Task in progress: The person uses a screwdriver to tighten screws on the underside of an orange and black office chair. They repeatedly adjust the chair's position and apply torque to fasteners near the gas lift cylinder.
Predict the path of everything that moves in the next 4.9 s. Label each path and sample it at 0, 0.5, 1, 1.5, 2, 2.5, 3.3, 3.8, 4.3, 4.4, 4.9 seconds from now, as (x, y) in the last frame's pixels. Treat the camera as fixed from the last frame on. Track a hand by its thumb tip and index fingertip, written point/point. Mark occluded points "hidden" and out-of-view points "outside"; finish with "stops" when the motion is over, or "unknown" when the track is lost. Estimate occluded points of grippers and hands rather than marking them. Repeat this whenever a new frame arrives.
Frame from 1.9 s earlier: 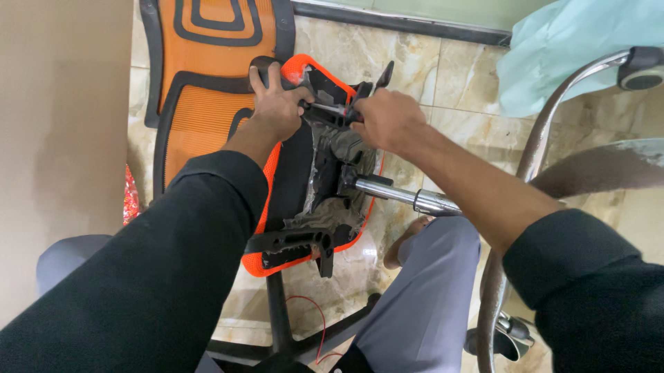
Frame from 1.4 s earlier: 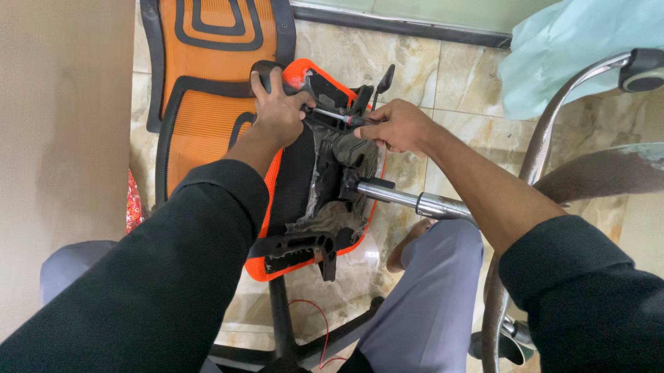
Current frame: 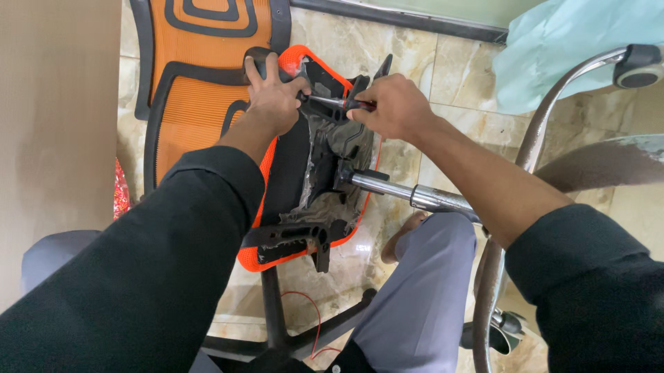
left hand: (296, 106)/(309, 93) (288, 113)/(310, 92) (276, 118)/(307, 91) (274, 119)/(307, 90) (276, 125)/(308, 95) (279, 120)/(310, 93) (281, 114)/(307, 89) (282, 123)/(305, 96) (282, 116)/(306, 91) (280, 120)/(306, 91) (286, 129)/(309, 97)
right hand: (351, 117)/(354, 101) (347, 117)/(356, 118) (351, 127)/(354, 118) (352, 122)/(350, 111) (352, 113)/(351, 110) (362, 117)/(354, 96) (351, 112)/(353, 98) (350, 127)/(370, 125) (351, 121)/(365, 125) (352, 117)/(355, 120) (365, 125)/(375, 114)

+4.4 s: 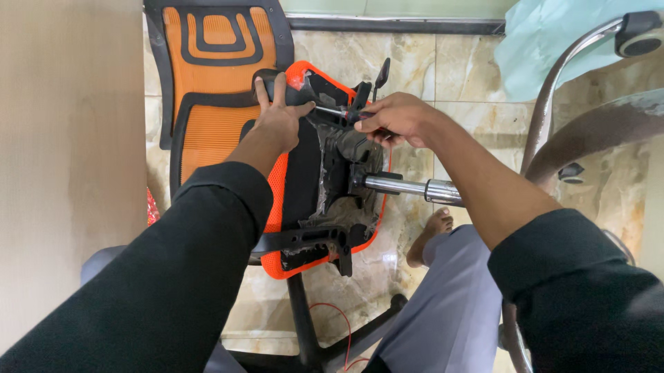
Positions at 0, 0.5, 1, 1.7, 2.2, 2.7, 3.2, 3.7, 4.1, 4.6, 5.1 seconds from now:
red and black screwdriver: (348, 114) (353, 112) (349, 109) (350, 175) (345, 202) (343, 199) (341, 205) (339, 206) (344, 205) (380, 188) (388, 175)
orange and black office chair: (322, 173) (324, 176) (325, 168) (331, 153) (328, 156) (326, 151) (325, 155) (333, 153) (340, 157) (336, 155) (334, 155)
left hand: (289, 137)/(312, 108) (295, 145)/(314, 113) (294, 134)/(314, 101) (307, 202)/(307, 193) (296, 203)/(307, 185) (299, 216)/(309, 189) (290, 225)/(307, 196) (290, 224)/(310, 199) (305, 206)/(316, 188) (302, 212)/(317, 190) (288, 206)/(311, 198)
right hand: (355, 128)/(359, 130) (369, 134)/(379, 122) (358, 117)/(357, 111) (358, 186)/(358, 168) (357, 216)/(357, 200) (357, 206)/(358, 203) (353, 219)/(351, 198) (350, 214)/(344, 201) (359, 216)/(353, 207) (385, 202)/(384, 197) (392, 187)/(392, 177)

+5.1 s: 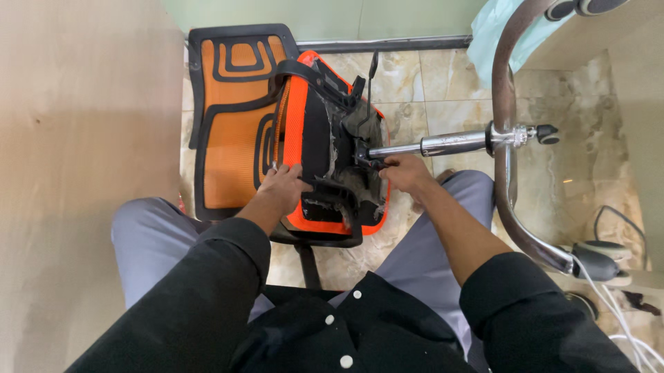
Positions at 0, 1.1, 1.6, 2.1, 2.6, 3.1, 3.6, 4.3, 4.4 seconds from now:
red and black screwdriver: (378, 165) (358, 179) (353, 179) (354, 183) (349, 183) (345, 188) stops
orange and black office chair: (330, 149) (322, 150) (318, 152) (316, 151) (312, 156) (310, 157) (307, 161) stops
left hand: (292, 195)/(312, 189) (307, 201)/(307, 184) (298, 213)/(314, 190) (292, 209)/(310, 187) (308, 195)/(308, 184) (314, 186)/(321, 184) (313, 194)/(316, 195) stops
right hand: (382, 174)/(382, 167) (364, 184)/(362, 180) (364, 187)/(358, 177) (364, 195)/(362, 181) (360, 193)/(355, 178) (355, 197)/(349, 182) (357, 197)/(351, 184) stops

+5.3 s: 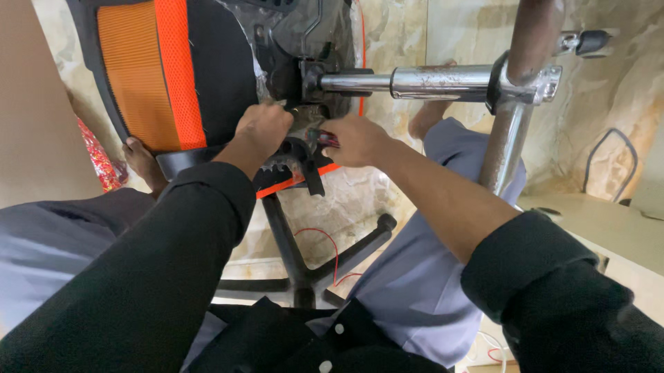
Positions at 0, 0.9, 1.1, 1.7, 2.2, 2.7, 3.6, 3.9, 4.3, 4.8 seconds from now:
red and black screwdriver: (321, 138) (318, 122) (317, 127) (317, 122) (330, 126) (320, 124) (323, 125) (326, 128) (319, 123) (315, 121)
left hand: (280, 128)/(282, 129) (277, 126)/(277, 124) (273, 131)/(275, 124) (288, 126)/(294, 124) (287, 127)/(292, 124) (280, 128)/(281, 124) (311, 133)/(314, 125) (314, 135)/(319, 126) (311, 130)/(315, 122) (311, 133)/(312, 112)
right hand: (327, 154)/(329, 139) (319, 132)/(334, 138) (320, 140)/(335, 130) (324, 134)/(340, 121) (328, 139)/(346, 129) (332, 138)/(345, 136) (317, 141)/(328, 138) (317, 143)/(325, 137) (323, 131)/(338, 140) (318, 124)/(330, 139)

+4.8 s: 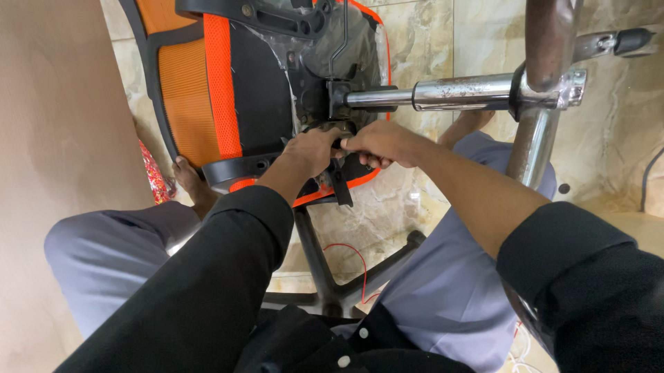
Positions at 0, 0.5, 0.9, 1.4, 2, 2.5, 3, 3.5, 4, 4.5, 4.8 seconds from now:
red and black screwdriver: (341, 143) (339, 148) (341, 146) (347, 153) (352, 146) (355, 146) (357, 147) (353, 151) (348, 149) (348, 140) (347, 141)
left hand: (338, 153)/(339, 135) (330, 152)/(327, 146) (320, 151)/(324, 146) (311, 150)/(313, 149) (328, 152)/(335, 144) (339, 148)/(346, 145) (343, 153)/(347, 147) (343, 155)/(349, 148) (336, 149)/(336, 133) (330, 130)/(331, 131) (327, 133)/(329, 135)
right hand: (345, 145)/(356, 159) (347, 161)/(361, 151) (350, 159)/(354, 145) (349, 164)/(362, 155) (361, 155)/(373, 162) (360, 154)/(369, 161) (356, 159)/(369, 163) (358, 169)/(368, 152) (367, 164)/(376, 157) (368, 120)/(371, 143) (368, 144)/(371, 152)

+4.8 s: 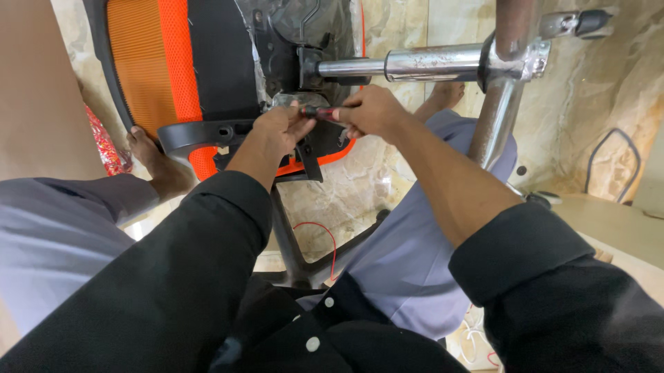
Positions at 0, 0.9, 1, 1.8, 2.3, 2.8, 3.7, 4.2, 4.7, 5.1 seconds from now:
left hand: (294, 104)/(297, 106) (303, 108)/(301, 115) (300, 108)/(299, 113) (306, 99)/(293, 104) (302, 122)/(299, 102) (269, 110)/(269, 101) (273, 109)/(277, 98) (270, 114)/(273, 105) stops
right hand: (335, 112)/(340, 121) (339, 136)/(347, 118) (337, 113)/(346, 124) (347, 92)/(349, 113) (337, 103)/(332, 94) (341, 109)/(334, 100) (333, 119)/(332, 105) (333, 131)/(329, 120) (327, 131)/(329, 129) (318, 119)/(322, 133)

